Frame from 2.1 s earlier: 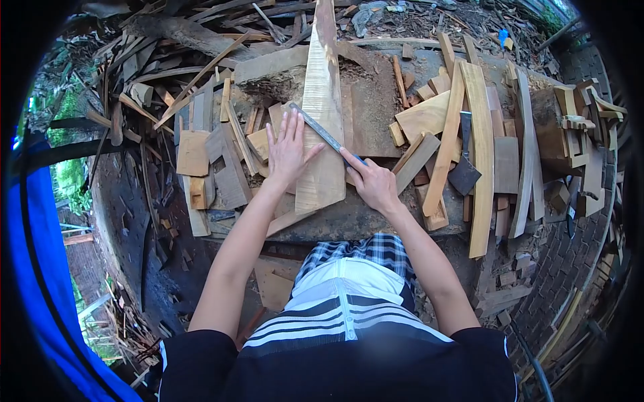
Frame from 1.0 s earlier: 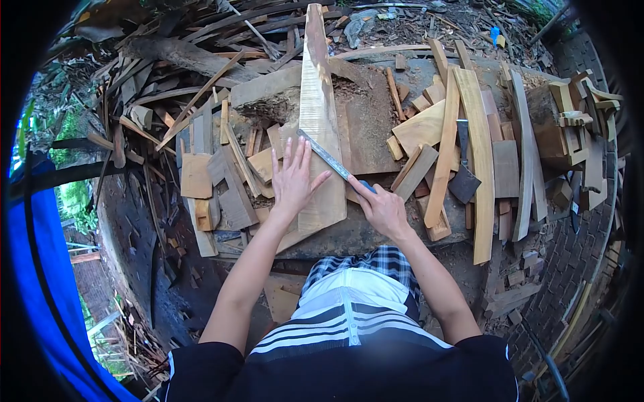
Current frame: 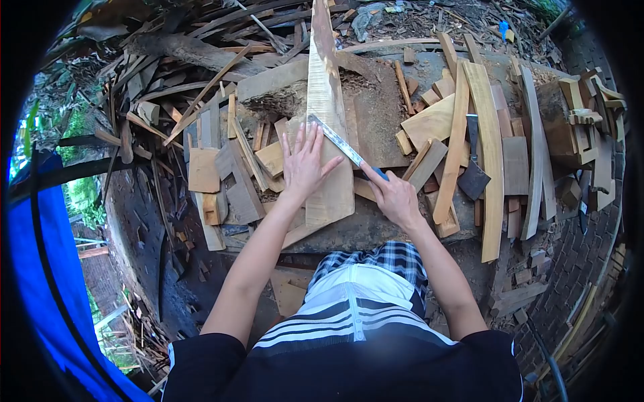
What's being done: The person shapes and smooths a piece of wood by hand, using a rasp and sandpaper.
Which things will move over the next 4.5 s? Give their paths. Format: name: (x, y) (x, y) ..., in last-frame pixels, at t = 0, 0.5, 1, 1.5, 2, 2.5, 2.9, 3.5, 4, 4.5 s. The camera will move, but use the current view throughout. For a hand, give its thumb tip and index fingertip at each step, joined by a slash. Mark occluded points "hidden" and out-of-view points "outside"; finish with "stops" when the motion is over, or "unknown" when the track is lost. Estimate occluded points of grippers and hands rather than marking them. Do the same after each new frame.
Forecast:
long tapered pale wooden board: (327, 121) (328, 127) (325, 126) (323, 132) (322, 135) (321, 136) stops
metal rasp with blue handle: (347, 150) (342, 130) (354, 182) (352, 203) (348, 204) (348, 205) (350, 210) (343, 201) (342, 196) (339, 188)
left hand: (341, 158)/(317, 125) (335, 136)/(312, 106) (343, 195)/(326, 159) (340, 213)/(324, 180) (342, 214)/(320, 182) (342, 214)/(318, 184) (342, 221)/(318, 191) (334, 208)/(310, 181) (333, 204)/(309, 177) (333, 199)/(307, 171)
right hand: (371, 182)/(361, 161) (364, 161)/(354, 142) (383, 216)/(372, 194) (380, 232)/(369, 213) (376, 233)/(365, 216) (377, 232)/(364, 215) (377, 236)/(365, 219) (371, 227)/(358, 210) (370, 222)/(357, 204) (368, 215)/(355, 197)

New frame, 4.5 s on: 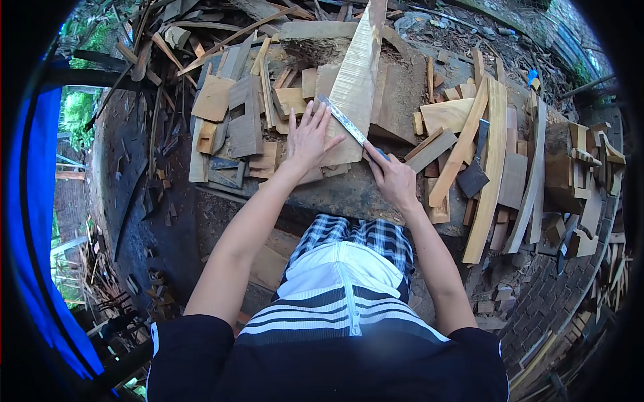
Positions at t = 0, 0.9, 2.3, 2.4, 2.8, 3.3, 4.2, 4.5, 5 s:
long tapered pale wooden board: (354, 85) (355, 76) (355, 79) (356, 78) (358, 76) (359, 71) stops
metal rasp with blue handle: (354, 132) (358, 141) (365, 94) (365, 95) (370, 86) (373, 79) (374, 65) (375, 95) (368, 99)
left hand: (344, 142)/(328, 110) (348, 145)/(333, 112) (358, 104)/(343, 72) unknown
right hand: (374, 167)/(367, 144) (377, 178)/(370, 154) (381, 133)/(377, 111) (381, 131)/(377, 108) (384, 121)/(381, 100) (387, 115)/(385, 93) (383, 99)/(381, 79) (385, 130)/(383, 107) (380, 135)/(377, 113)

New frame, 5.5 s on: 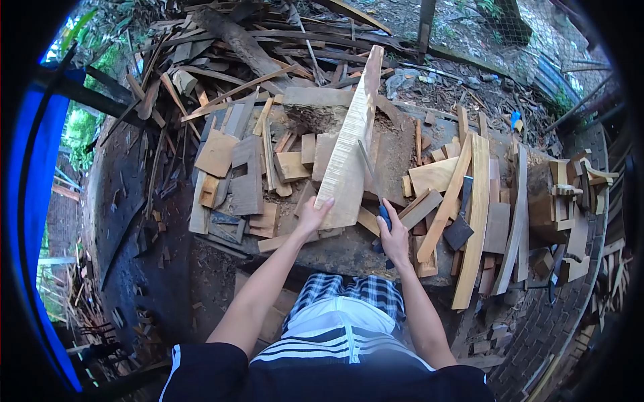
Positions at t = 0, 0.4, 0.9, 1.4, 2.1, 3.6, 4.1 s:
long tapered pale wooden board: (351, 144) (340, 173) (343, 166) (343, 165) (345, 159) hidden (347, 159)
metal rasp with blue handle: (375, 184) (371, 196) (343, 186) (349, 148) (353, 150) (350, 121) (349, 112)
left hand: (331, 199)/(322, 198) (314, 244)/(310, 241) (322, 231)/(316, 230) (320, 238)/(309, 230) (341, 147)/(333, 133) unknown
right hand: (379, 216)/(387, 197) (377, 230)/(384, 208) (356, 217)/(355, 197) (362, 180)/(361, 162) (368, 173)/(363, 155) (365, 147)/(358, 129) (366, 139)/(360, 122)

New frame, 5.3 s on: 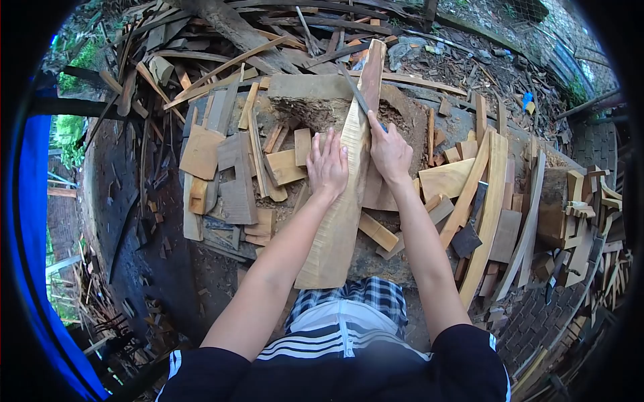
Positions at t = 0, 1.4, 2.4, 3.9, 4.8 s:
long tapered pale wooden board: (348, 169) (344, 194) (347, 190) (351, 174) (350, 163)
metal rasp with blue handle: (362, 103) (350, 190) (355, 151) (353, 195) (355, 195)
left hand: (343, 149)/(336, 133) (320, 244)/(316, 243) (322, 242)/(316, 241) (331, 224)/(327, 228) (327, 219)/(323, 221)
right hand: (375, 136)/(371, 116) (363, 217)/(359, 196) (363, 173)/(359, 151) (371, 228)/(365, 207) (370, 232)/(366, 212)

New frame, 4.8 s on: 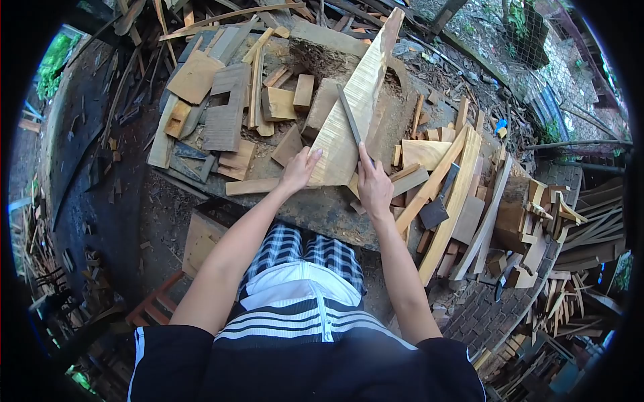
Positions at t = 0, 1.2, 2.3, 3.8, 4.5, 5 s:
metal rasp with blue handle: (355, 131) (356, 165) (369, 129) (352, 164) (353, 152) (354, 151)
right hand: (361, 169)/(362, 148) (362, 201)/(364, 179) (371, 164)/(377, 143) (356, 203)/(361, 180) (355, 193)/(359, 171) (356, 192)/(361, 170)

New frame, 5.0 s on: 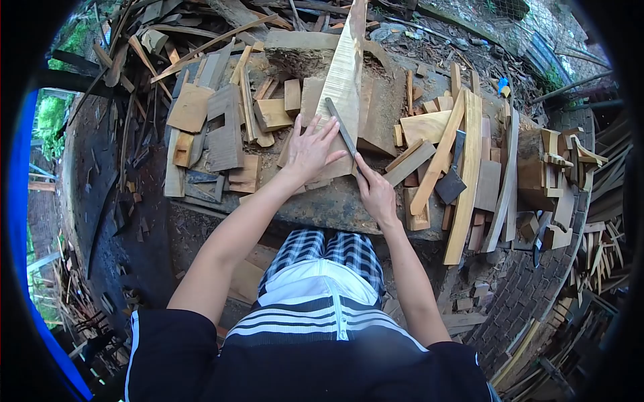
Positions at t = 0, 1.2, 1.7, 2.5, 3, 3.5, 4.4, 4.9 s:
metal rasp with blue handle: (347, 140) (347, 165) (348, 154) (349, 132) (350, 125) (351, 116) (356, 91) (348, 124)
left hand: (343, 157)/(336, 125) (342, 181)/(337, 147) (346, 172)/(336, 137) (348, 149)/(336, 116) (350, 143)/(337, 111) (352, 132)/(340, 100) (352, 108)/(342, 79) (345, 141)/(337, 112)
right hand: (359, 179)/(358, 156) (362, 200)/(359, 177) (360, 188)/(360, 167) (362, 165)/(360, 145) (363, 159)/(360, 138) (364, 146)/(363, 127) (366, 126)/(364, 106) (366, 166)/(360, 139)

